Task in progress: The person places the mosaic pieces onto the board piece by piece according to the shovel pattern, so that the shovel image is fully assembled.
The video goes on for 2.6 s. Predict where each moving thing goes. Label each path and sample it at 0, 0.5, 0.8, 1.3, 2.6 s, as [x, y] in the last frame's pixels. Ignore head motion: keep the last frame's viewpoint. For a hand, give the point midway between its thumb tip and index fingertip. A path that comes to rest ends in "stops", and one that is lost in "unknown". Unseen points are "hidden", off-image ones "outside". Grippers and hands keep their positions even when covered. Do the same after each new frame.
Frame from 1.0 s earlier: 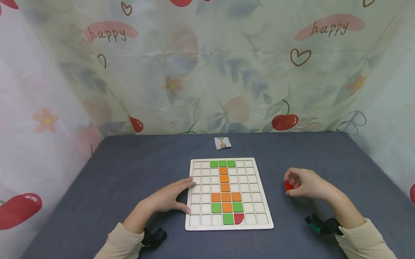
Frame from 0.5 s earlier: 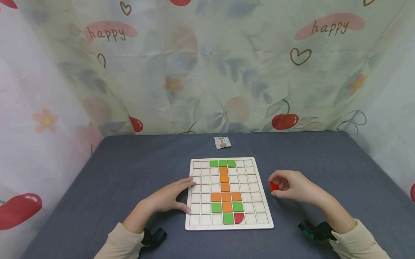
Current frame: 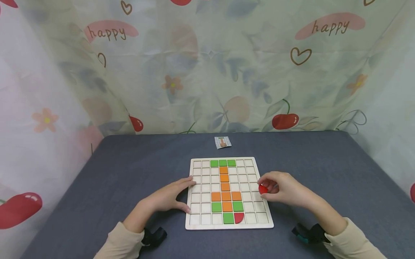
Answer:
red quarter-circle mosaic piece: [263, 189] [249, 198] [241, 203] [229, 210] [218, 217]
right hand: [258, 189] [245, 197] [237, 202] [226, 209] [215, 216]

